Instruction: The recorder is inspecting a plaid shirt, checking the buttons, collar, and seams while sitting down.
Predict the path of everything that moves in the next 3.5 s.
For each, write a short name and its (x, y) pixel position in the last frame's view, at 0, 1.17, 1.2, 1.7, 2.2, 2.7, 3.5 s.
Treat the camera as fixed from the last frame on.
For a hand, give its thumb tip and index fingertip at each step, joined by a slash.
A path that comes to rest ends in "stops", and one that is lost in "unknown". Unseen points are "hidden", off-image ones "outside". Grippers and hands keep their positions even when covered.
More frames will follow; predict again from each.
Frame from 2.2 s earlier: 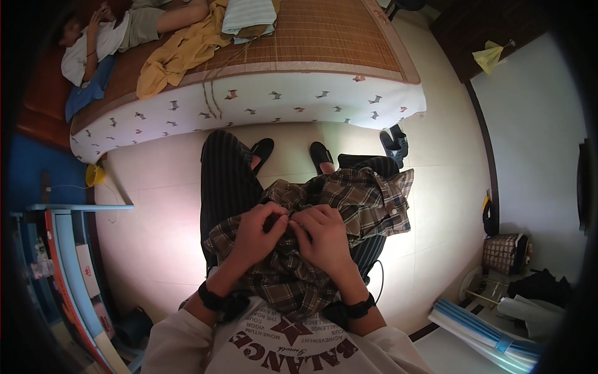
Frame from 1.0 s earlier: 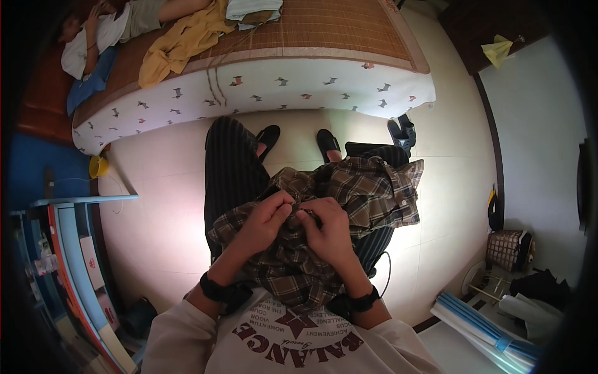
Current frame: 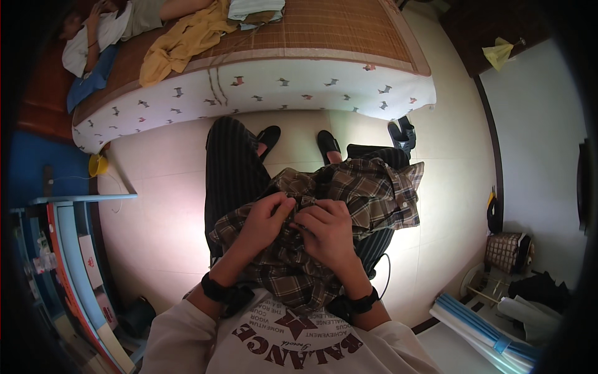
brown plaid shirt: (306, 232) (306, 232) (306, 231) (328, 218) (326, 211) stops
left hand: (293, 201)/(288, 210) (300, 210)/(304, 217) (300, 210)/(303, 217) (293, 211)/(291, 225) (292, 211)/(289, 219) (293, 210)/(291, 216) (292, 207)/(290, 213)
right hand: (298, 225)/(300, 220) (308, 236)/(299, 227) (308, 237)/(299, 227) (309, 235)/(300, 221) (310, 230)/(302, 216) stops

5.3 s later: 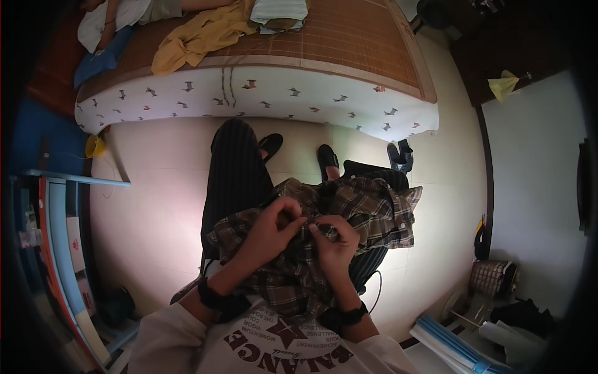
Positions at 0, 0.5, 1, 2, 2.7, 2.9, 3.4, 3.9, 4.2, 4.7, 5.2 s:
brown plaid shirt: (306, 238) (310, 240) (309, 241) (311, 244) (314, 240) (314, 241) (300, 230) (308, 231) (294, 232) (298, 228) (297, 227)
left hand: (302, 220)/(301, 219) (310, 235)/(313, 221) (307, 235)/(304, 223) (307, 239)/(305, 229) (299, 222)/(291, 217) (282, 200)/(274, 197) (148, 157)/(143, 152) (276, 204)/(282, 189) (270, 209)/(273, 196) (273, 207)/(278, 195) (266, 207)/(270, 194)
right hand: (309, 228)/(316, 222) (318, 222)/(325, 219) (316, 224)/(322, 220) (314, 225)/(318, 224) (353, 213)/(352, 205) (343, 233)/(345, 221) (394, 211)/(407, 201) (427, 211)/(430, 205) (415, 231)/(426, 221) (321, 363)/(298, 362) (334, 355)/(309, 355)

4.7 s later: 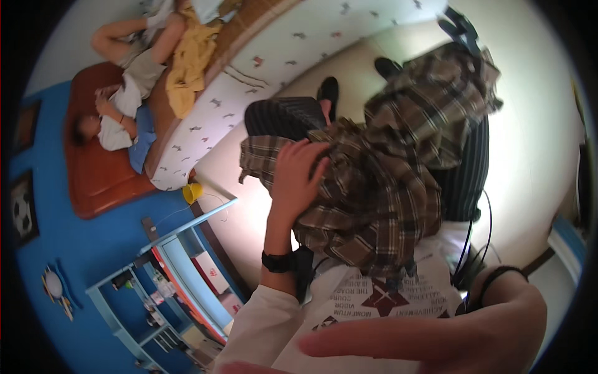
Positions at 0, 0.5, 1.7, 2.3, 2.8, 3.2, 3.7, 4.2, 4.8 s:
brown plaid shirt: (374, 168) (371, 168) (375, 170) (380, 165) (375, 170) (374, 164) (365, 157) (368, 156) (354, 160)
left hand: (335, 159)/(334, 143) (328, 162)/(327, 147) (332, 160)/(332, 146) (323, 154)/(323, 140) (329, 156)/(328, 148) (335, 152)/(334, 149) (262, 144)/(272, 136) (287, 148)/(281, 150) (316, 156)/(329, 139)
right hand: (356, 360)/(311, 360) (375, 352)/(329, 354) (376, 340)/(327, 335) (310, 307)/(259, 294) (428, 94)/(426, 77) (445, 76)/(448, 60) (507, 116)/(509, 114) (440, 76)/(440, 63) (359, 194)/(349, 167)

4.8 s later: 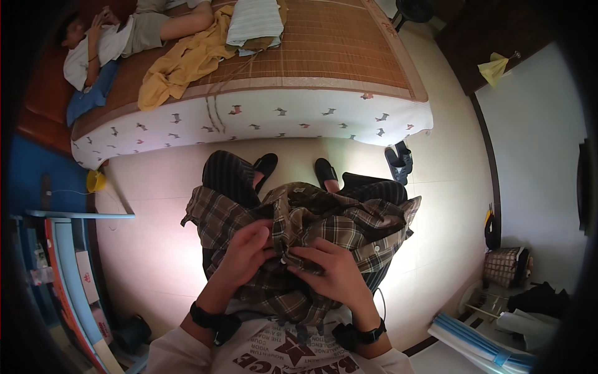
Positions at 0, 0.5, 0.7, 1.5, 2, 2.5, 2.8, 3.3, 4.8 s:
left hand: (266, 231)/(278, 220) (267, 233)/(270, 222) (280, 247)/(284, 238) (223, 224)/(231, 212) (182, 214)/(193, 203) (217, 223)/(224, 211) (233, 224)/(229, 209) (246, 221)/(250, 212) (287, 247)/(283, 239)
right hand: (294, 271)/(294, 250) (338, 239)/(339, 223) (326, 263)/(327, 255) (396, 221)/(398, 217) (422, 248)/(423, 233) (372, 217)/(375, 210) (359, 253)/(359, 238) (360, 229)/(369, 225) (301, 247)/(304, 242)

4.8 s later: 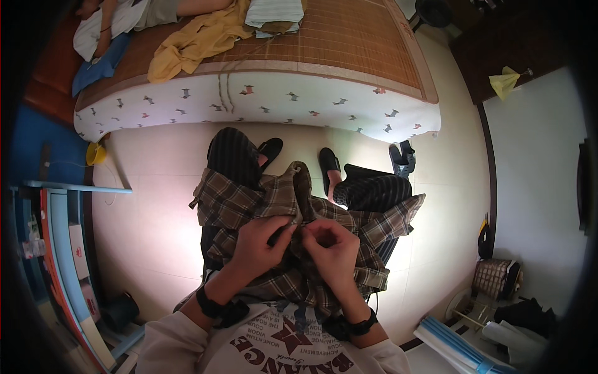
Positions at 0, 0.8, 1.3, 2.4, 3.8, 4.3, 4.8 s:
brown plaid shirt: (297, 238) (300, 238) (299, 241) (297, 240) (306, 214) (315, 192) (303, 209)
left hand: (292, 229)/(289, 221) (294, 233)/(295, 221) (296, 236)/(299, 224) (290, 243)/(288, 232) (279, 246)/(266, 232) (287, 210)/(279, 201) (294, 196)/(289, 184)
right hand: (305, 231)/(309, 226) (305, 231)/(305, 224) (310, 231)/(312, 225) (302, 232)/(299, 225) (287, 230)/(279, 216) (298, 202)/(291, 189) (303, 195)/(295, 183)

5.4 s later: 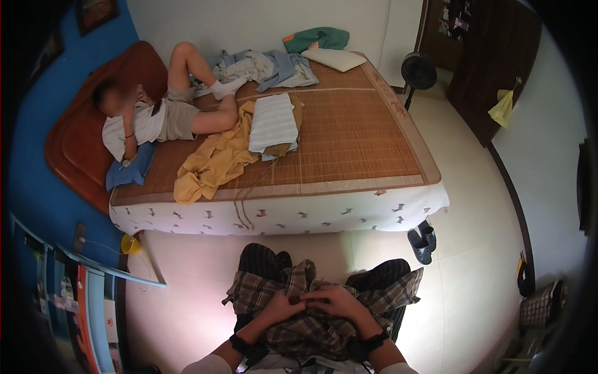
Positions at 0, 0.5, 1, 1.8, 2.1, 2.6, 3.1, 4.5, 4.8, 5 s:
right hand: (311, 305)/(303, 296) (357, 261)/(358, 263) (341, 272)/(341, 277) (306, 296)/(302, 289) stops

